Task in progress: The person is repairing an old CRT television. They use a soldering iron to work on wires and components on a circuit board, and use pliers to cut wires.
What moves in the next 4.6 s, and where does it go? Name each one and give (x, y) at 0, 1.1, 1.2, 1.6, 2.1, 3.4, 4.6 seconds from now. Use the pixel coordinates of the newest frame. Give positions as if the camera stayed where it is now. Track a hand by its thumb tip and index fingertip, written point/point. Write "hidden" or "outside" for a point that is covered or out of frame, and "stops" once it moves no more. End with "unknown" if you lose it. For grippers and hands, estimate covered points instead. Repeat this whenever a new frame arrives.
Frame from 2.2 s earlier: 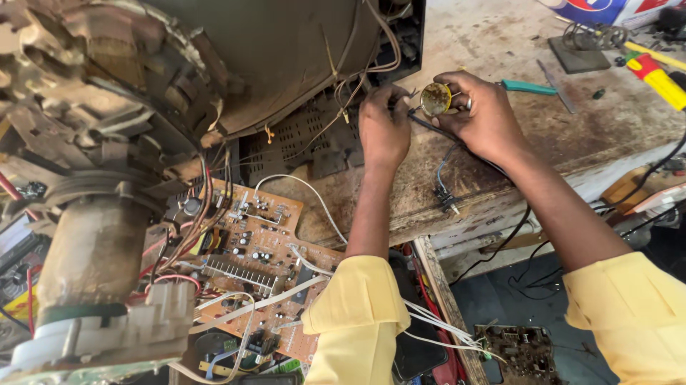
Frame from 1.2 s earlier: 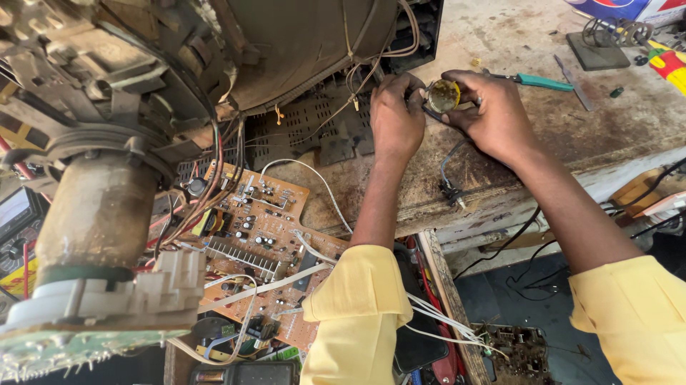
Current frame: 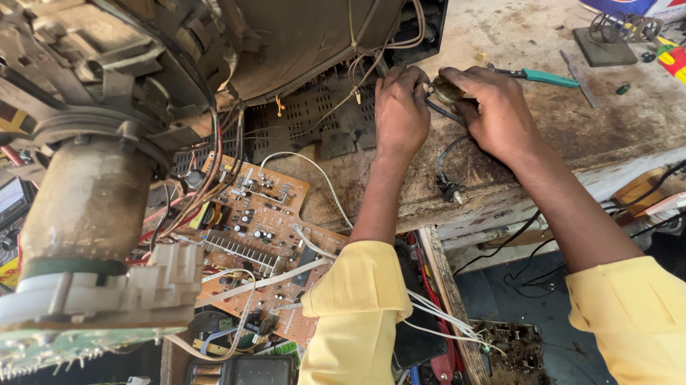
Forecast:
small yellow flux tin: (447, 89) (478, 89) (476, 94) stops
yellow and red soldering iron: (673, 61) (673, 61) (673, 61) (673, 61) (673, 61) outside outside
small black power switch: (448, 188) (448, 180) (444, 180) (467, 175) (459, 179) (438, 162) (434, 161)
black power cord: (458, 120) (484, 142) stops
left hand: (416, 88)/(422, 83) (450, 160)/(450, 139) (448, 158)/(443, 140) (463, 161)/(459, 145) (457, 157)/(451, 148) (431, 145)/(423, 150) (428, 149)/(417, 143)
right hand: (459, 104)/(444, 71) (478, 87)/(505, 66) (495, 85)/(511, 64) (479, 188)/(477, 168) (473, 175)/(463, 162) outside outside/(682, 165)

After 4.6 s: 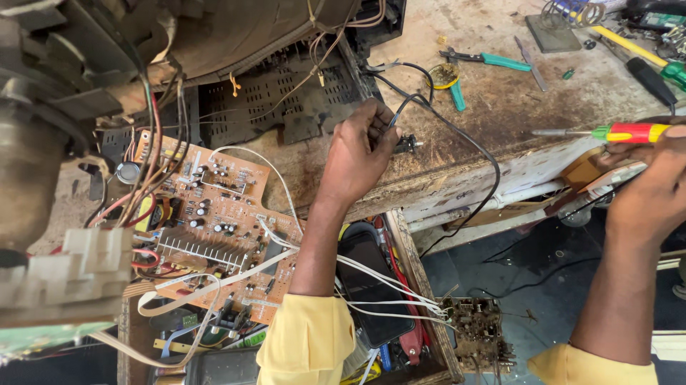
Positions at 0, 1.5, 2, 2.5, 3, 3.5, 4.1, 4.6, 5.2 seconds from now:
yellow and red soldering iron: (632, 133) (525, 63) (475, 73) (470, 75) (473, 74) (476, 75) stops
black power cord: (456, 129) (436, 113) (424, 117) (433, 115) (437, 113) (444, 115) stops
left hand: (398, 131)/(387, 125) (379, 76)/(377, 63) (374, 75)/(373, 65) (379, 74)/(378, 63) (381, 74)/(380, 62) stops
right hand: (669, 150)/(628, 150) (546, 73)/(567, 67) (486, 82)/(509, 74) (474, 80)/(496, 70) (478, 82)/(496, 72) stops

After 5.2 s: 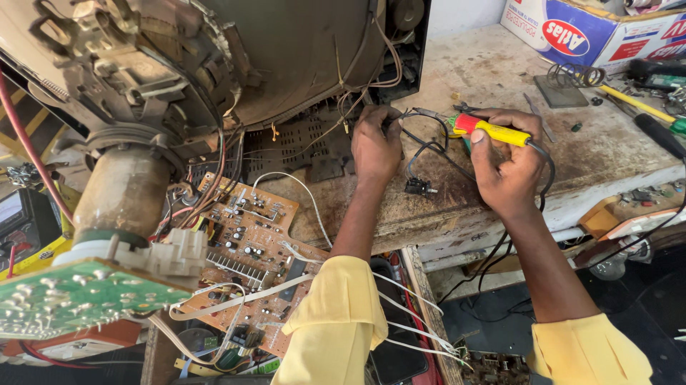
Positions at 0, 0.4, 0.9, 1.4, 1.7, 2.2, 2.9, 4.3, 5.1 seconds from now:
yellow and red soldering iron: (475, 126) (473, 126) (475, 125) (478, 125) (475, 126) (472, 125) (465, 128) (455, 134) (452, 143)
black power cord: (448, 158) (448, 158) (448, 158) (448, 159) (447, 159) (447, 157) (442, 155) (431, 158) (429, 155)
right hand: (479, 133)/(493, 124) (478, 134)/(493, 126) (479, 133)/(495, 123) (482, 133)/(500, 120) (479, 134)/(496, 125) (476, 132)/(494, 123) (467, 135)/(483, 128) (459, 146)/(470, 142) (453, 151)/(461, 139)

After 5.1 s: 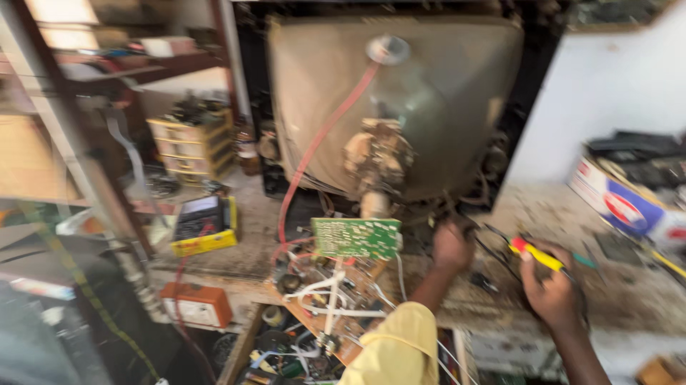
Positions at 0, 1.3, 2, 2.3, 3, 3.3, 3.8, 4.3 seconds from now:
yellow and red soldering iron: (525, 249) (533, 252) (534, 251) (542, 248) (558, 243) (560, 242) (559, 242) (581, 238)
black power cord: (501, 260) (511, 268) (509, 267) (510, 267) (515, 270) stops
right hand: (526, 255)/(533, 248) (536, 259)/(551, 255) (534, 254)/(547, 251) (549, 255)/(563, 253) (571, 242)/(581, 240) (572, 240)/(583, 240) (571, 242)/(582, 241) (583, 239)/(598, 235)

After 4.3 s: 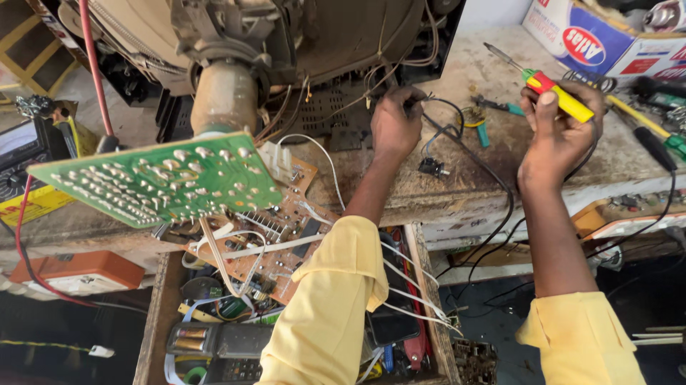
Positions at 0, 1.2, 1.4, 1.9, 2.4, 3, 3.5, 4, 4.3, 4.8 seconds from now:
small yellow flux tin: (472, 117) (471, 111) (469, 86) (442, 102) (441, 104) (439, 102) (479, 115) (490, 117) (497, 119) (508, 121)
yellow and red soldering iron: (547, 88) (498, 73) (502, 71) (476, 85) (476, 84) (475, 80) (521, 94) (475, 129) (490, 85) (477, 72)
small black power switch: (432, 168) (432, 168) (432, 168) (432, 168) (432, 168) (432, 168) (432, 168) (434, 170) (445, 129) (436, 117)
black power cord: (465, 149) (462, 146) (462, 147) (452, 139) (451, 139) (452, 141) (460, 142) (451, 136) (431, 118) (443, 142)
right hand: (551, 88)/(567, 80) (463, 114)/(492, 62) (482, 85)/(500, 62) (456, 97)/(473, 73) (453, 99)/(473, 72) (443, 108)/(471, 67) (495, 110)/(518, 80) (432, 178)/(467, 126) (445, 136)/(475, 84) (448, 128)/(460, 74)

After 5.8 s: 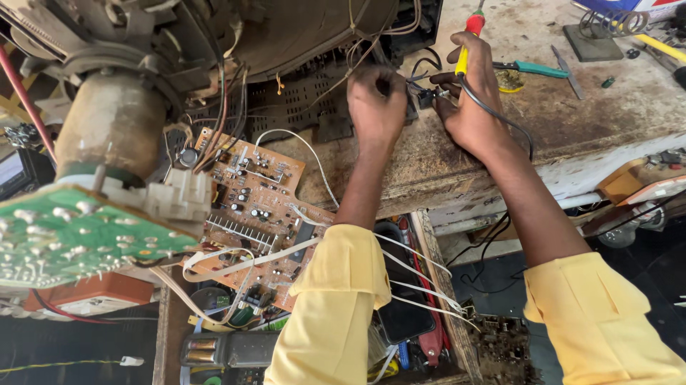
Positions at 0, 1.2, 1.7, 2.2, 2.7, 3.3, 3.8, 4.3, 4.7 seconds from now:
yellow and red soldering iron: (473, 31) (515, 15) (515, 14) (513, 21) (498, 29) (484, 30) (477, 37) (474, 38) (473, 40)
small black power switch: (428, 97) (444, 75) (445, 75) (453, 87) (439, 87) (441, 87) (439, 92) stops
black power cord: (442, 115) (437, 93) (437, 93) (437, 93) (444, 97) (470, 143) (468, 150) stops
left hand: (395, 79)/(394, 77) (426, 74)/(421, 62) (426, 73)/(420, 63) (403, 73)/(400, 56) (415, 81)/(414, 73) (426, 83)/(429, 71) stops
right hand: (440, 99)/(454, 36) (445, 93)/(490, 24) (449, 90)/(492, 28) (465, 92)/(496, 26) (460, 88)/(483, 31) (455, 93)/(468, 36) (449, 96)/(463, 41) (447, 97)/(459, 45) (446, 97)/(459, 47)

